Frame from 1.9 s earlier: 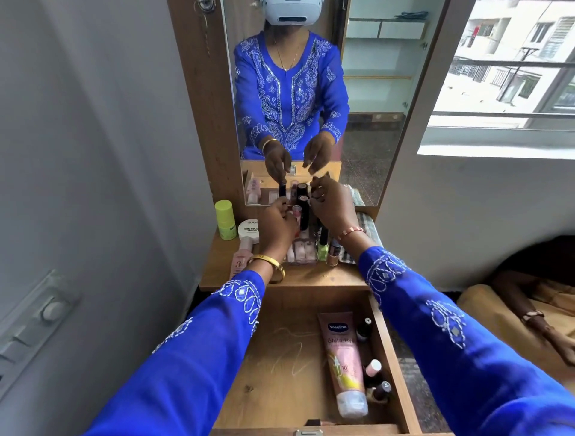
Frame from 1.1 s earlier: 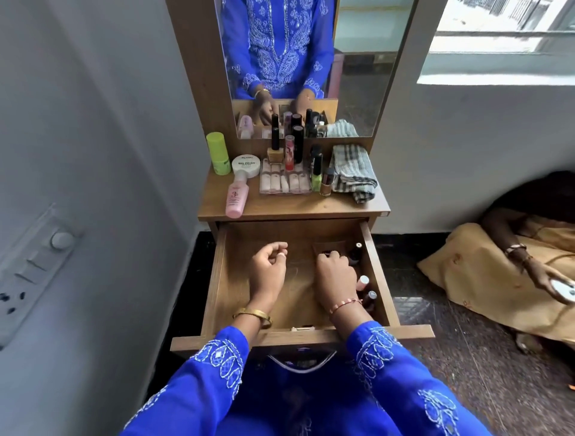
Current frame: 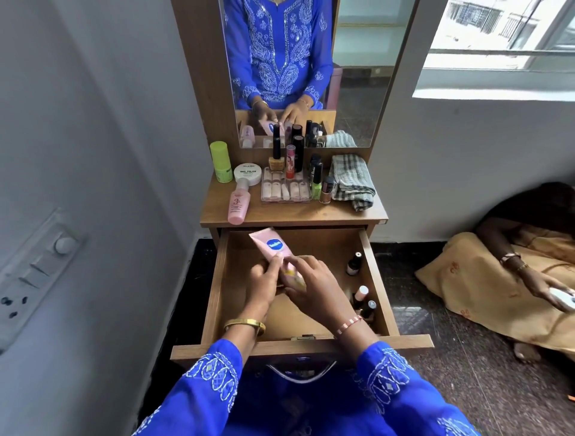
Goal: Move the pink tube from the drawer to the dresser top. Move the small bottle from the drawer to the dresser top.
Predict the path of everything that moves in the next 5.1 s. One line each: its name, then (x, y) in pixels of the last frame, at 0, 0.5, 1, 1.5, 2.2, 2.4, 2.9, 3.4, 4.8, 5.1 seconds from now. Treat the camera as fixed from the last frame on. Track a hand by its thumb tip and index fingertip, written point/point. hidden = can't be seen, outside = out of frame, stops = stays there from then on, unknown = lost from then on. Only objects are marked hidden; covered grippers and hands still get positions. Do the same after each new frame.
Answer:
pink Vaseline lotion tube: (280, 257) (271, 239) (238, 183) (247, 183) (253, 180) (258, 180) stops
peach lip gloss with black cap: (305, 335) (305, 335) (305, 335) (305, 335) (305, 335) (305, 335) (305, 335) (305, 335) (282, 284) (284, 289)
left hand: (279, 254)/(283, 260) (261, 237)/(265, 239) (230, 187)/(231, 182) (216, 193)/(216, 189) (212, 195)/(215, 191) (215, 213)/(209, 201) (255, 272)/(263, 267) (264, 277)/(273, 277) (284, 293)/(286, 289) (281, 293)/(283, 285)
right hand: (288, 291)/(287, 261) (287, 280)/(286, 233) (268, 207)/(261, 173) (272, 190)/(266, 171) (277, 185)/(267, 162) (276, 208)/(270, 189) (288, 329)/(293, 326) (295, 330)/(311, 329) (361, 274)/(355, 269) (351, 289)/(346, 282)

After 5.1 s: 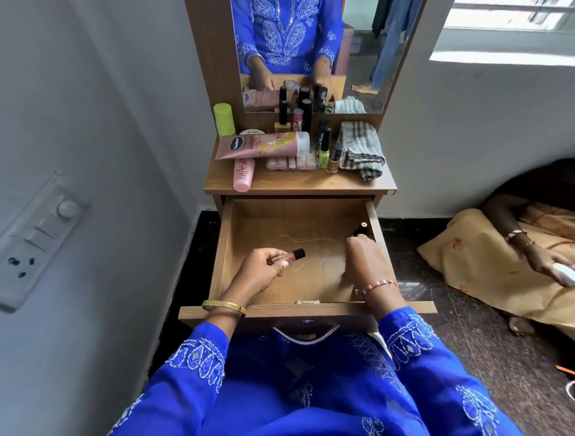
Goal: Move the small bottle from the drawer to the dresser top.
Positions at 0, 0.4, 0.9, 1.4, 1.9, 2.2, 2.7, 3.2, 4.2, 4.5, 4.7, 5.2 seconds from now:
peach lip gloss with black cap: (289, 257) (285, 203) (302, 172) (307, 174) stops
dark nail polish with pale pink cap: hidden (323, 198) (359, 131) (337, 134) (332, 130) stops
beige nail polish with black cap: (368, 280) (368, 280) (368, 280) (368, 280) (368, 280) (368, 280) (368, 280) (335, 278) (298, 243) stops
small dark bottle with white label: (360, 230) (360, 230) (360, 230) (360, 230) (360, 230) (360, 230) (360, 230) (360, 230) hidden hidden hidden (347, 244)
left hand: (285, 261)/(288, 253) (283, 211)/(285, 203) (299, 173)/(301, 170) (304, 173)/(298, 165) (304, 174)/(299, 165) (292, 172)/(293, 163) (285, 225)/(293, 219) (302, 251)/(309, 248) (304, 251)/(300, 241) stops
right hand: (356, 259)/(351, 252) (332, 190)/(331, 179) (372, 116)/(367, 110) (347, 122)/(343, 120) (339, 119)/(331, 117) (349, 116)/(343, 108) (344, 230)/(351, 228) (338, 259)/(337, 261) (367, 233)/(360, 230) (370, 230)/(362, 228) (363, 237)/(359, 233) (352, 241)/(352, 239)

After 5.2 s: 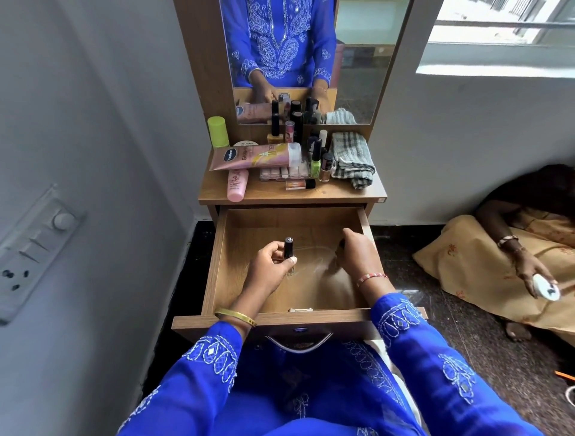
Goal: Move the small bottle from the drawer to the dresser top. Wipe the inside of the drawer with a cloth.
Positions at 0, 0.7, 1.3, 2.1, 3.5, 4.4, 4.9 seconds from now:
beige nail polish with black cap: (288, 254) (211, 181) (216, 174) (222, 175) stops
small dark bottle with white label: (340, 252) (263, 182) (253, 177) stops
checked cloth: (352, 159) (352, 159) (352, 159) (352, 159) (347, 211) (327, 248) (253, 279)
left hand: (295, 257)/(292, 251) (213, 182)/(214, 180) (218, 175)/(216, 172) (207, 182)/(207, 174) (313, 221)/(323, 229) (250, 242)/(261, 234) (222, 250)/(210, 236)
right hand: (345, 248)/(345, 246) (267, 173)/(265, 168) (261, 163)/(251, 156) (268, 164)/(267, 156) (343, 224)/(352, 212) (321, 244)/(331, 231) (262, 281)/(253, 262)

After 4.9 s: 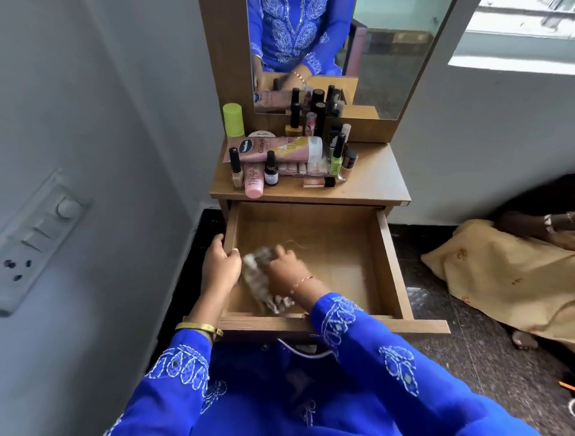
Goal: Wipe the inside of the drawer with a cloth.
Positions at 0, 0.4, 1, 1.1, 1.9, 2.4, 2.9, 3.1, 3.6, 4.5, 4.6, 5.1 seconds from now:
checked cloth: (264, 280) (332, 282) (348, 249) (347, 253) (245, 300) (268, 236) (351, 289) (347, 295) (248, 294) (263, 308) (267, 310) (300, 308)
left hand: (233, 247)/(221, 232) (226, 253)/(221, 235) (227, 252)/(221, 235) (226, 254)/(221, 235) (226, 255)/(222, 237) (226, 253)/(221, 235) (227, 255)/(222, 237) (227, 255)/(223, 237) (225, 260)/(227, 240) (221, 261)/(223, 240) (222, 261)/(220, 239) (260, 253)/(274, 234)
right hand: (273, 281)/(263, 261) (331, 271)/(340, 255) (341, 249)/(354, 235) (345, 253)/(355, 239) (251, 313)/(240, 297) (271, 241)/(271, 220) (352, 279)/(357, 271) (354, 301)/(350, 270) (245, 287)/(243, 278) (251, 308)/(244, 308) (254, 310)/(253, 310) (303, 302)/(299, 306)

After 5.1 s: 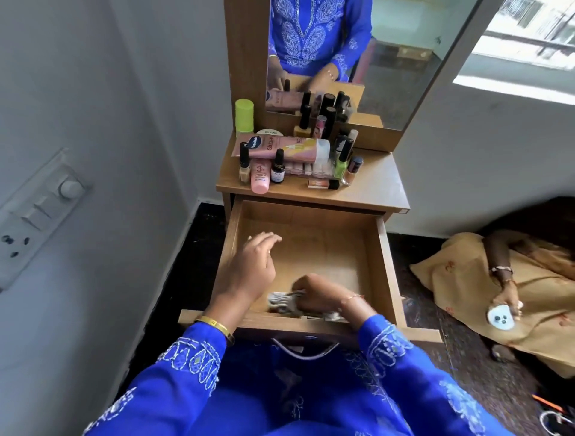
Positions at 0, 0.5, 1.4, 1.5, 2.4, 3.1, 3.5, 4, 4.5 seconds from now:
checked cloth: (296, 305) (383, 289) (347, 282) (337, 254) (255, 238) (272, 229) (340, 273) (300, 291) (279, 246)
left hand: (262, 248)/(277, 230) (259, 251)/(272, 245) (243, 246)/(252, 229) (236, 248)/(229, 222) (225, 249)/(223, 230) (222, 249)/(221, 230) (223, 252)/(220, 230) (229, 243)/(225, 220) (284, 237)/(283, 241)
right hand: (300, 300)/(295, 304) (350, 296)/(358, 293) (338, 273)/(336, 270) (338, 248)/(340, 244) (253, 234)/(251, 217) (277, 231)/(277, 221) (341, 271)/(346, 254) (302, 290)/(293, 290) (289, 246)/(274, 235)

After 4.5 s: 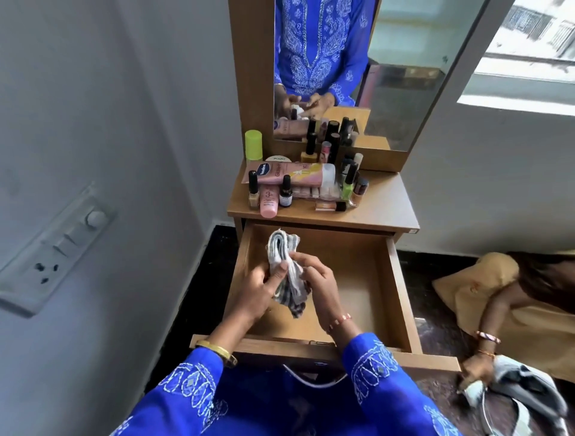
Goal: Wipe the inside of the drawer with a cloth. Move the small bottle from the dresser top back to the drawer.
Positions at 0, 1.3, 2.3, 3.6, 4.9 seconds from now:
peach lip gloss with black cap: (331, 206) (331, 206) (331, 206) (330, 206) (329, 253)
checked cloth: (287, 270) (389, 189) (386, 184) stops
brown nail polish with grey cap: (358, 192) (358, 192) (361, 184) (299, 230) (294, 270)
left hand: (291, 261)/(291, 263) (360, 227)/(367, 223) (314, 206)/(324, 203) (302, 234)/(308, 224) (293, 270)/(301, 262)
right hand: (297, 269)/(282, 258) (400, 193)/(409, 187) (366, 190)/(361, 181) (344, 211)/(340, 201) (327, 254)/(321, 250)

